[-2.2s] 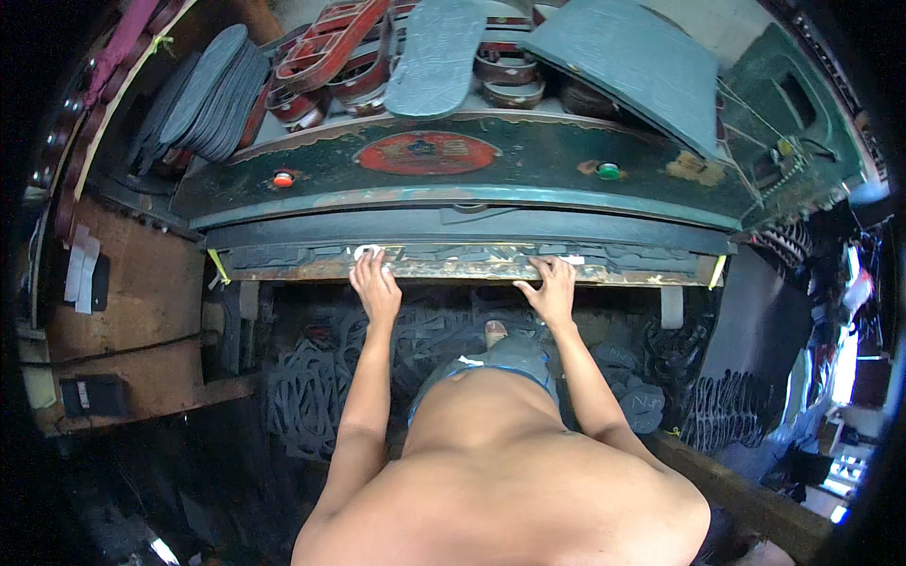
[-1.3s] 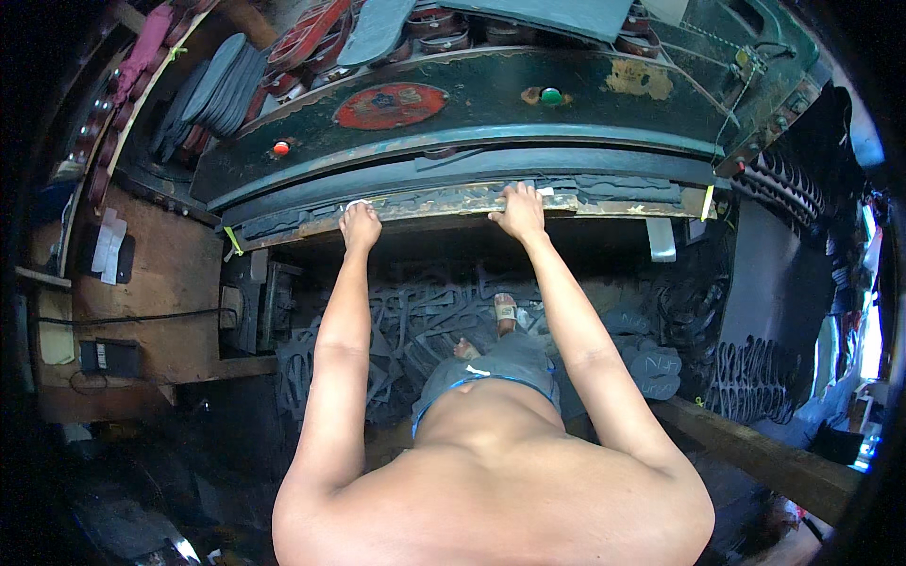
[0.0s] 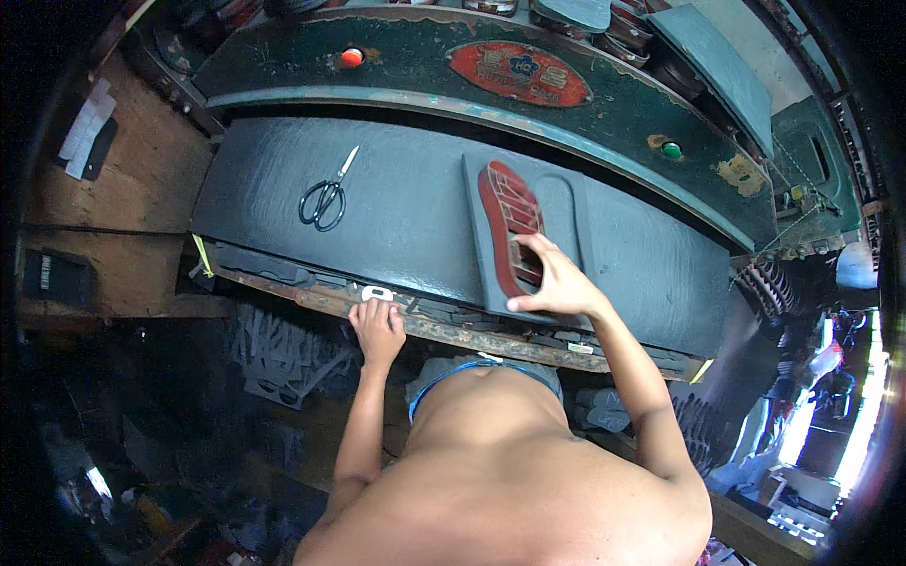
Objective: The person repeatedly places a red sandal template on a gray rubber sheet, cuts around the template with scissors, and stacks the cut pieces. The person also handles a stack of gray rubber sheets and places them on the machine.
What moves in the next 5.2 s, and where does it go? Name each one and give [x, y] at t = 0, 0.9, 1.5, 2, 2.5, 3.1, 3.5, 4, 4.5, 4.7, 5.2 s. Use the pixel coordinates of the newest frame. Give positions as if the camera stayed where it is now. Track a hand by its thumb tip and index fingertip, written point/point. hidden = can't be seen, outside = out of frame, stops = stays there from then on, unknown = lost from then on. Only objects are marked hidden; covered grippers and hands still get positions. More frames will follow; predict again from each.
red sandal-shaped cutting die: [512, 226] [606, 249] [683, 272] [606, 266] [597, 237] [600, 247] stops
gray rubber sheet with cutouts: [545, 233] [592, 255] [628, 273] [614, 278] [619, 254] stops
gray sliding cutting board: [446, 233] [446, 233] [446, 233] [446, 233] [446, 233] [446, 233] [446, 233] [419, 250] [443, 239] [439, 234] [417, 228]
left hand: [394, 311]/[393, 310] [392, 309]/[393, 308] [394, 309]/[394, 309] [392, 309]/[392, 307] [386, 302]/[389, 301] [295, 76]/[270, 82] [312, 145]/[299, 138] [403, 281]/[403, 272] [402, 281]/[400, 273] [396, 271]/[396, 265] [298, 93]/[270, 98]

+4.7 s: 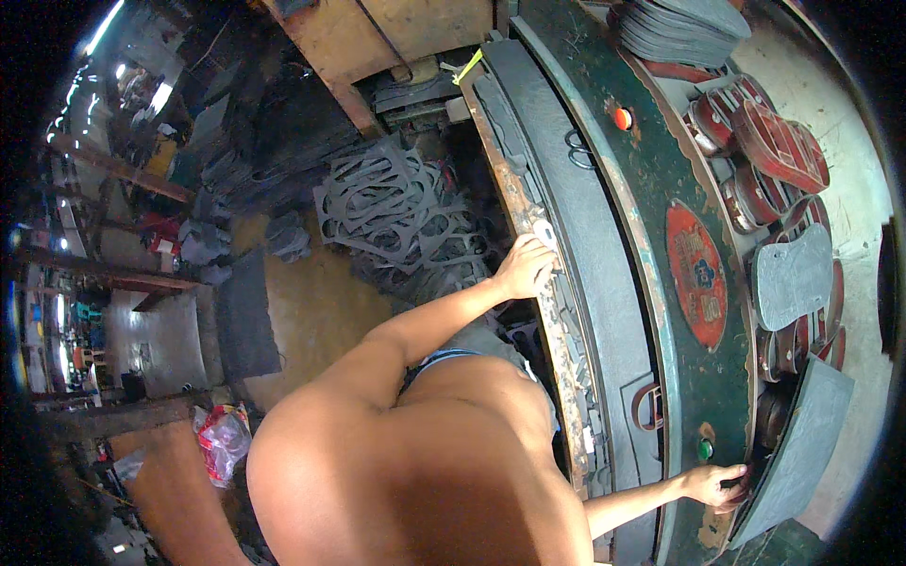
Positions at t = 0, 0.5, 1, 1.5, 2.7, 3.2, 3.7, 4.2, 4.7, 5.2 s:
red sandal-shaped cutting die: [648, 408] [648, 408] [648, 408] [648, 408] [648, 408] [648, 408] [648, 408] [648, 408] [648, 408] [626, 398]
gray rubber sheet with cutouts: [641, 424] [641, 424] [641, 424] [641, 424] [641, 424] [641, 424] [641, 424] [641, 424] [641, 424] [618, 423]
gray sliding cutting board: [597, 283] [592, 265] [592, 265] [592, 265] [587, 275] [591, 287] [611, 328] [626, 319] [582, 328] [575, 272]
left hand: [551, 266]/[555, 264] [635, 119]/[617, 97] [646, 127]/[632, 102] [638, 121]/[624, 97] [568, 257]/[571, 252] [560, 259]/[570, 255] [566, 241]/[573, 236] [575, 233]/[584, 226] [519, 263]/[526, 258] [510, 310]/[516, 312]
right hand: [748, 464]/[748, 471] [743, 453]/[757, 462] [742, 462]/[755, 471] [738, 469]/[749, 480] [580, 372]/[604, 375] [575, 372]/[601, 375] [579, 361]/[607, 360] [588, 357]/[616, 353] [530, 385]/[560, 383] [564, 397]/[619, 407]

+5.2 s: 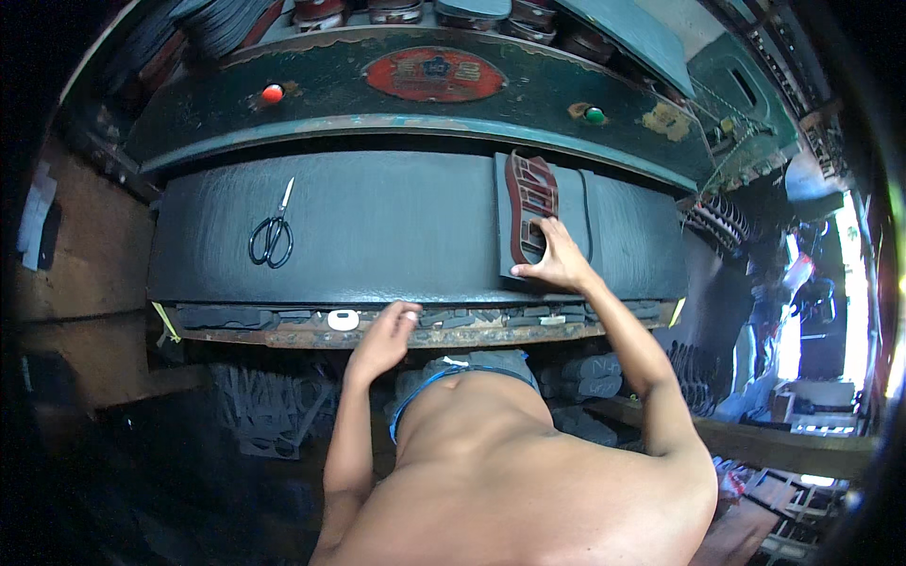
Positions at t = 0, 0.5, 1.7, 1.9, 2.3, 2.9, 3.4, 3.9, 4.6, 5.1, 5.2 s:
red sandal-shaped cutting die: [532, 209] [486, 245] [515, 258] [518, 255] [520, 254] [551, 317] [450, 278] [580, 253] [635, 254] [610, 245] [602, 246]
gray rubber sheet with cutouts: [555, 221] [507, 254] [478, 281] [468, 282] [478, 282] [508, 254] [472, 275] [545, 210] [463, 208] [484, 233] [484, 233]
gray rubber sole: hidden hidden [502, 279] [509, 276] [507, 277] [492, 259] [403, 291] [429, 249] [379, 215] [454, 252] [451, 253]
left hand: [412, 314]/[415, 309] [461, 298]/[454, 275] [428, 279]/[429, 271] [409, 273]/[414, 274] [423, 295]/[432, 273] [500, 317]/[498, 269] [382, 314]/[374, 304] [352, 289]/[355, 298] [320, 278]/[329, 279] [442, 316]/[440, 342] [416, 311]/[414, 334]
right hand: [516, 274]/[536, 221] [478, 293]/[497, 247] [543, 293]/[524, 262] [553, 287]/[528, 261] [557, 293]/[533, 264] [569, 295]/[536, 263] [430, 318]/[444, 270] [611, 301]/[608, 269] [672, 336]/[679, 300] [593, 262]/[605, 247] [577, 270]/[590, 251]

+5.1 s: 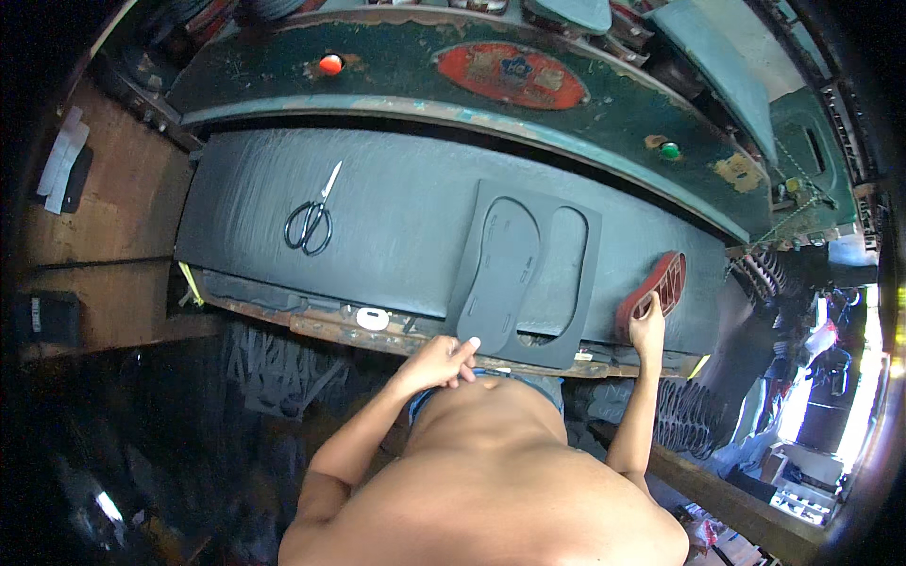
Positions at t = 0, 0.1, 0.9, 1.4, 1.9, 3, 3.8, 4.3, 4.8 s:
gray rubber sheet with cutouts: [538, 272] [538, 272] [538, 272] [529, 255] [628, 266] [493, 260] [495, 264] stops
gray rubber sole: [500, 276] [496, 276] [478, 265] [484, 265] [565, 261] [464, 254] [467, 261] stops
black-handled scissors: [314, 214] [314, 214] [316, 213] [419, 305] [372, 267] [399, 271] [415, 365] [418, 364] [424, 347]
left hand: [476, 339]/[468, 362] [451, 329]/[444, 350] [309, 232]/[305, 221] [436, 319]/[421, 280] [400, 267]/[378, 221] [421, 279]/[409, 252] [429, 351]/[431, 347] [426, 359]/[434, 354] [431, 339]/[435, 337]
right hand: [632, 306]/[647, 293] [616, 312]/[632, 295] [485, 276]/[481, 290] [501, 277]/[492, 285] [572, 233]/[572, 213] [489, 283]/[497, 273] [475, 288]/[490, 282] [477, 285]/[485, 287] [474, 289]/[500, 285]

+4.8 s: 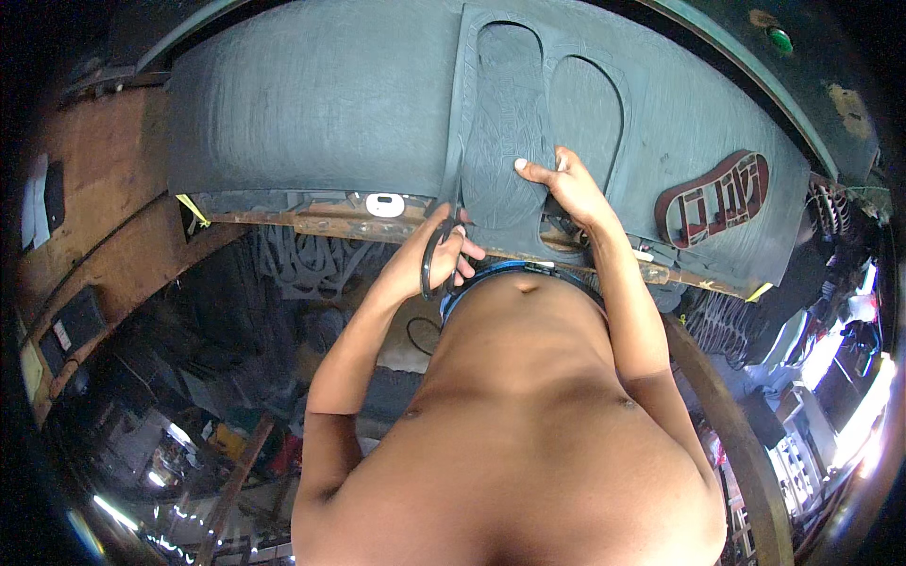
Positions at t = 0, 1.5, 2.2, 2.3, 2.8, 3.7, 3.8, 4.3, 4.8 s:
gray rubber sole: [507, 127] [511, 133] [510, 133] [511, 132] [583, 133] [476, 177] [449, 156] [510, 150] [507, 150]
black-handled scissors: [447, 241] [449, 218] [451, 206] [452, 194] [382, 145] [361, 146] stops
left hand: [459, 227]/[465, 221] [462, 210]/[443, 186] [467, 198]/[452, 179] [465, 192]/[452, 172] [400, 156]/[368, 143] [408, 190]/[401, 165] [388, 183]/[379, 159] [461, 230]/[463, 198] [493, 217]/[475, 175]
right hand: [510, 166]/[547, 155] [517, 170]/[526, 160] [521, 172]/[523, 160] [522, 173]/[522, 161] [583, 193]/[570, 170] [605, 167]/[603, 133] [664, 57]/[636, 30] unknown

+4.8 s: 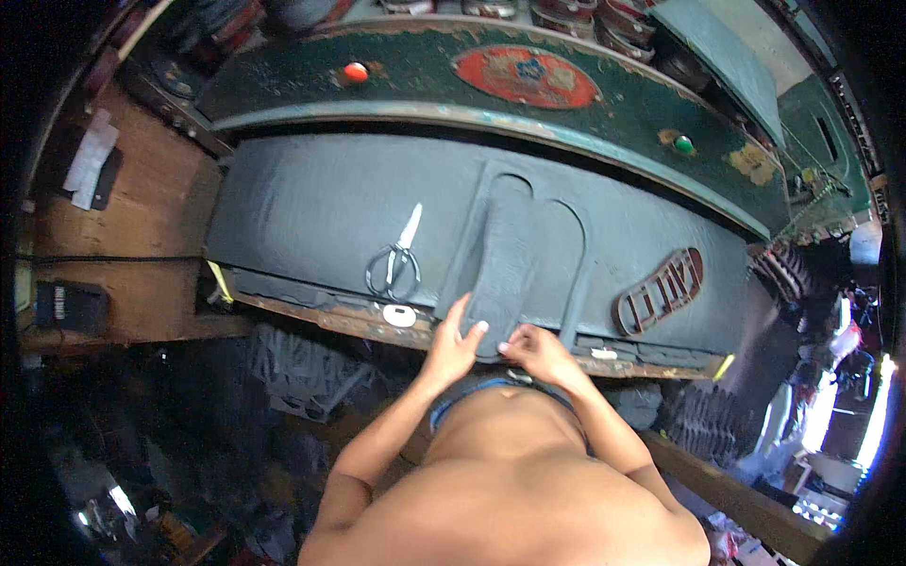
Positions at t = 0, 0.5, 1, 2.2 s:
gray rubber sole: [495, 276] [518, 284] outside outside
gray rubber sole: [504, 262] [518, 273] outside outside
left hand: [485, 324]/[471, 294] [474, 318]/[464, 288] outside outside
right hand: [505, 346]/[518, 333] [560, 275]/[570, 225] [410, 250]/[402, 237] [383, 257]/[378, 255]

